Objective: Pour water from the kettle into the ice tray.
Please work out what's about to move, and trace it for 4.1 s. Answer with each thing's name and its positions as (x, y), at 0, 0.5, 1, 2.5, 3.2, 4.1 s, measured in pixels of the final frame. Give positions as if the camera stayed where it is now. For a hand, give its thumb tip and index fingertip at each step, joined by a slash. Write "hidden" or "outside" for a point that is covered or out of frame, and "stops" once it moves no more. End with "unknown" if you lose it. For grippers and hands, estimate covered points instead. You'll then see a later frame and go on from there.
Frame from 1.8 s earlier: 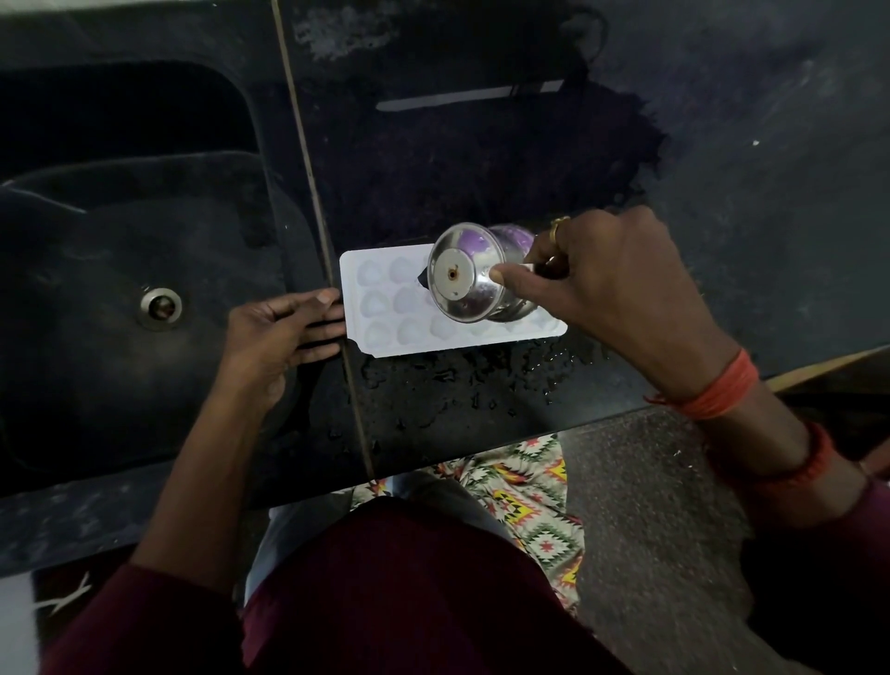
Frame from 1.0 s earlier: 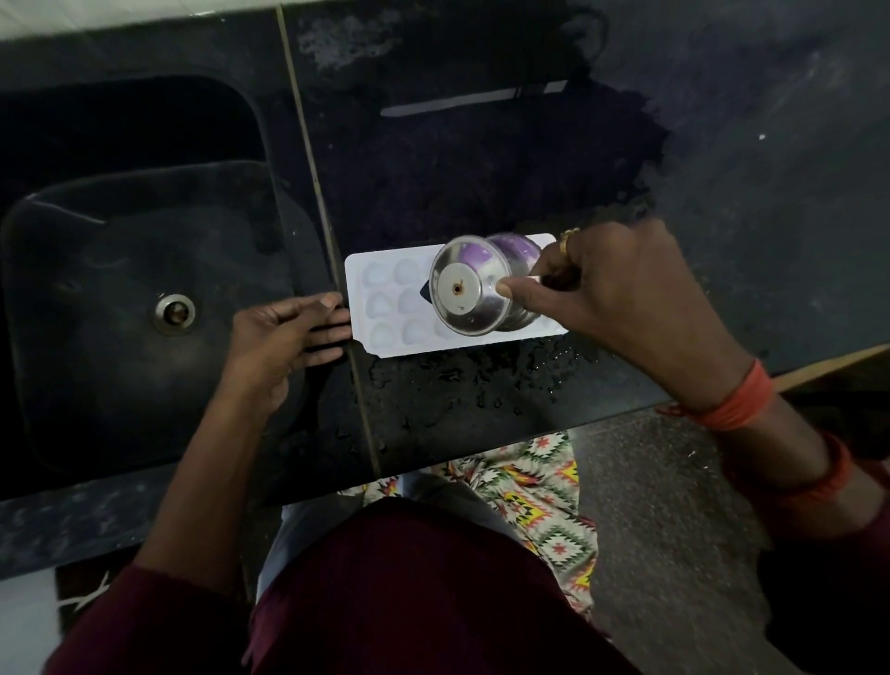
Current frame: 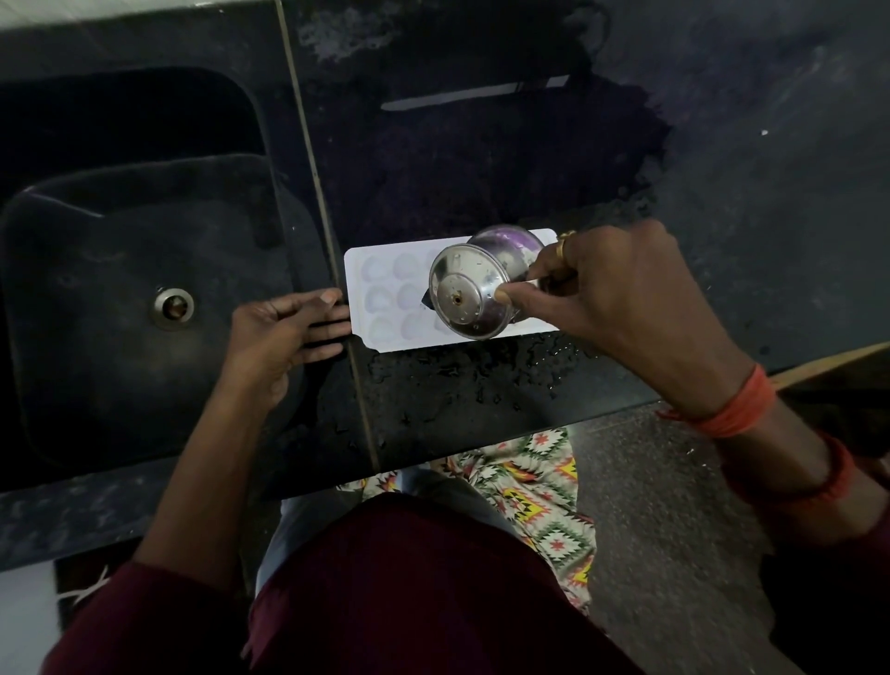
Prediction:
small steel kettle: (484, 284) (473, 286) (443, 297) (437, 264) (434, 257) (427, 219)
left hand: (331, 292)/(340, 294) (334, 302)/(344, 302) (343, 318)/(349, 318) (346, 313)/(351, 319) (343, 313)/(347, 317) (338, 308)/(345, 310)
right hand: (494, 282)/(520, 275) (490, 274)/(516, 280) (449, 291)/(481, 288) (441, 257)/(479, 265) (434, 249)/(474, 249) (433, 204)/(472, 208)

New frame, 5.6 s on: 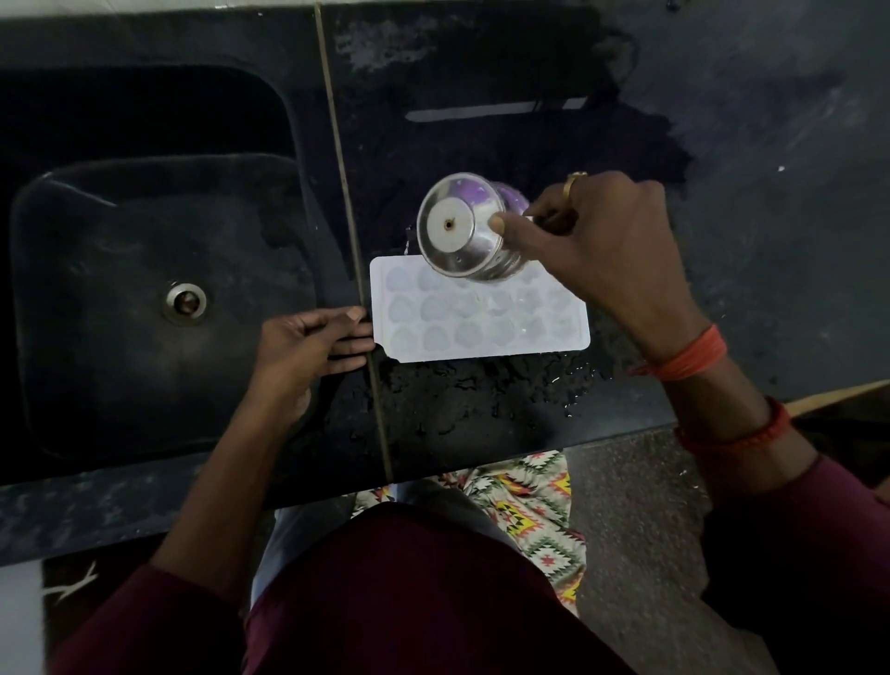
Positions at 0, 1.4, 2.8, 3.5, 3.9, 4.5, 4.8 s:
small steel kettle: (473, 227) (446, 118) (439, 102) stops
white ice tray: (478, 305) (478, 305) (482, 301) (476, 309) (460, 303) (378, 316) (303, 330)
left hand: (358, 311)/(364, 313) (371, 309)/(374, 303) (369, 278)/(378, 290) (352, 274)/(357, 292) (318, 279)/(328, 297) (234, 301)/(249, 317) (168, 317)/(186, 328)
right hand: (495, 211)/(521, 223) (470, 132)/(461, 161) (588, 255)/(590, 269) (580, 263)/(572, 277) (566, 240)/(558, 255) (492, 238)/(486, 253) (428, 244)/(426, 258)

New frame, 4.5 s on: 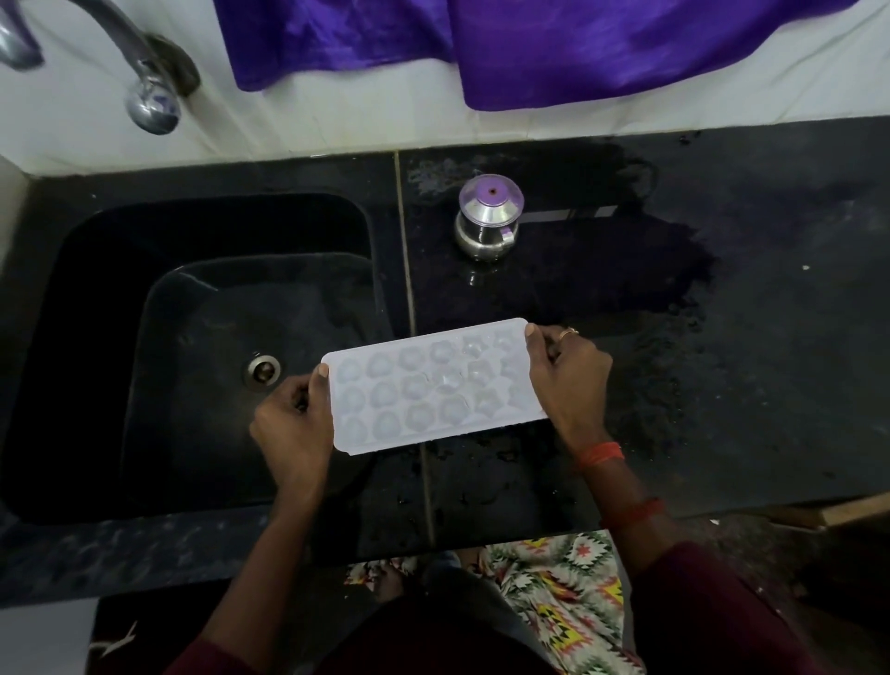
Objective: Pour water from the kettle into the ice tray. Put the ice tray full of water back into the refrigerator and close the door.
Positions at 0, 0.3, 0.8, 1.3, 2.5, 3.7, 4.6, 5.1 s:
white ice tray: (434, 385) (382, 394) (273, 431) (174, 508) outside outside outside outside
left hand: (316, 369)/(324, 383) (264, 380)/(275, 390) (136, 443)/(151, 455) (14, 559)/(43, 563) outside outside unknown
right hand: (532, 324)/(527, 336) (477, 328)/(475, 339) (365, 349)/(364, 355) (256, 400)/(261, 405) outside/(13, 589) outside outside unknown

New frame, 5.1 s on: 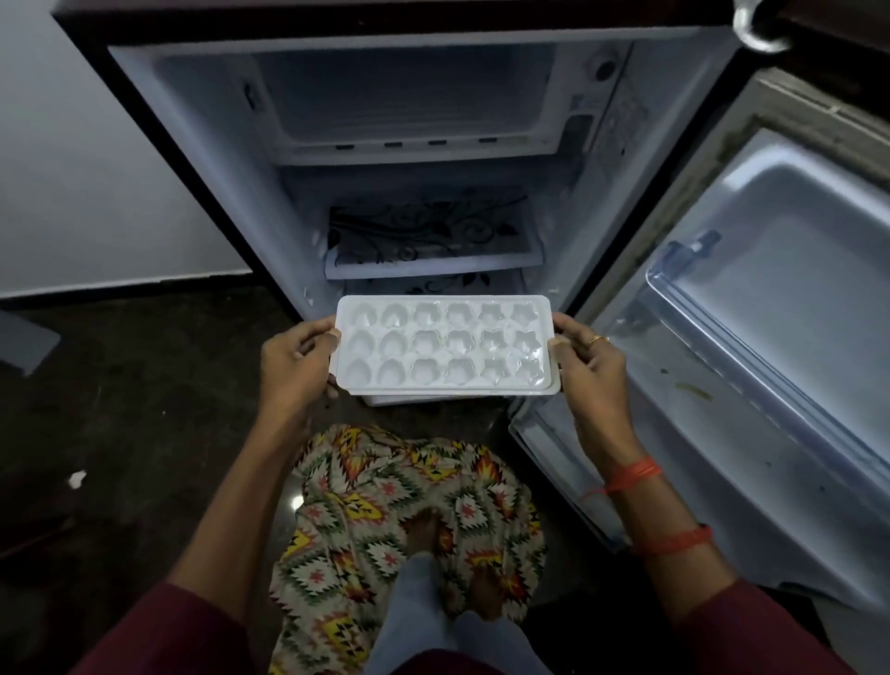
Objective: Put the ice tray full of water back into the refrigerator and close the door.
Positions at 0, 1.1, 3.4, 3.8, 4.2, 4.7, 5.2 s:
white ice tray: (445, 345) (412, 151) hidden hidden (407, 81) stops
left hand: (331, 331)/(335, 317) (316, 146)/(317, 135) unknown
right hand: (555, 342)/(549, 317) (510, 148)/(501, 130) unknown

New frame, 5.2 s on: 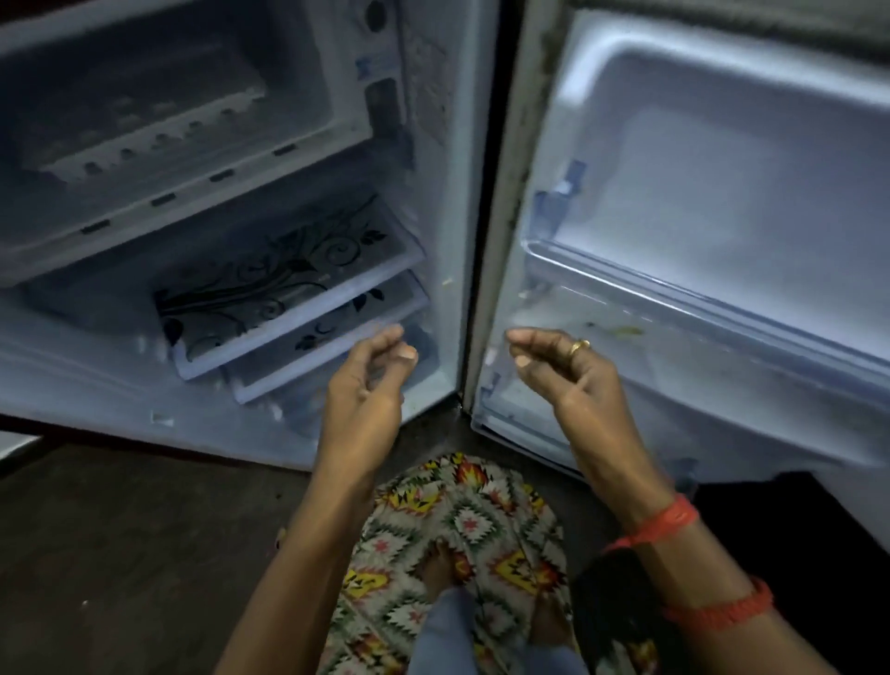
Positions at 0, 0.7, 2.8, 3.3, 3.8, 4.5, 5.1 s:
maroon refrigerator door: (702, 278) (702, 278) hidden hidden (368, 387) (320, 295) (305, 281)
left hand: (405, 342)/(405, 323) outside unknown
right hand: (516, 361)/(510, 338) outside unknown

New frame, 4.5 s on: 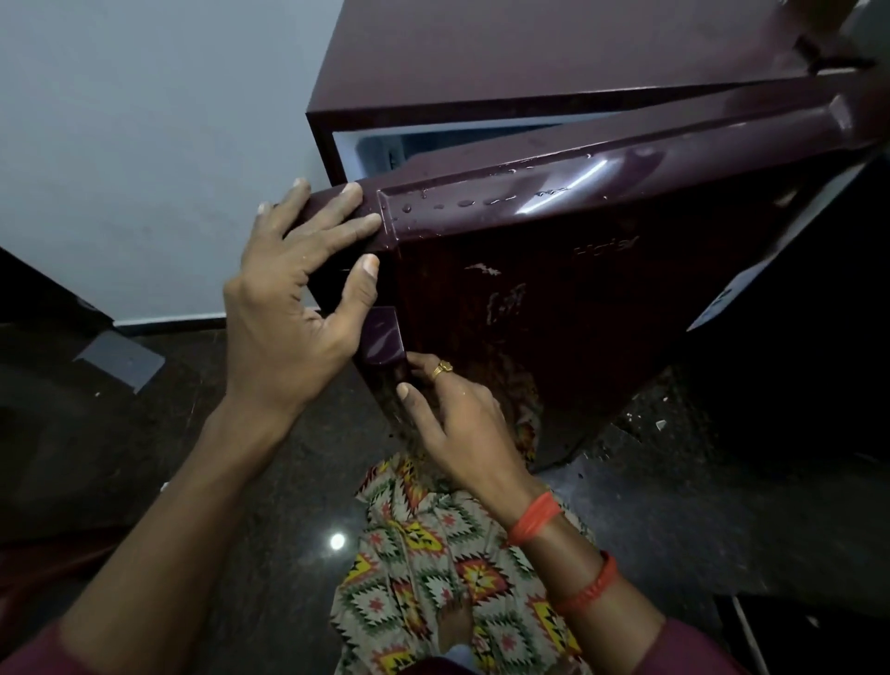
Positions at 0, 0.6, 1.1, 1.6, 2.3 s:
maroon refrigerator door: (577, 285) (550, 266) (549, 259) (547, 260) (529, 258)
left hand: (370, 258)/(361, 215) (362, 198)/(359, 155) (362, 183)/(360, 137) (363, 204)/(364, 139) (360, 222)/(327, 150)
right hand: (407, 383)/(407, 350) (383, 320)/(388, 293) (379, 299)/(387, 274) (400, 226)/(400, 144) (577, 202)/(635, 132)

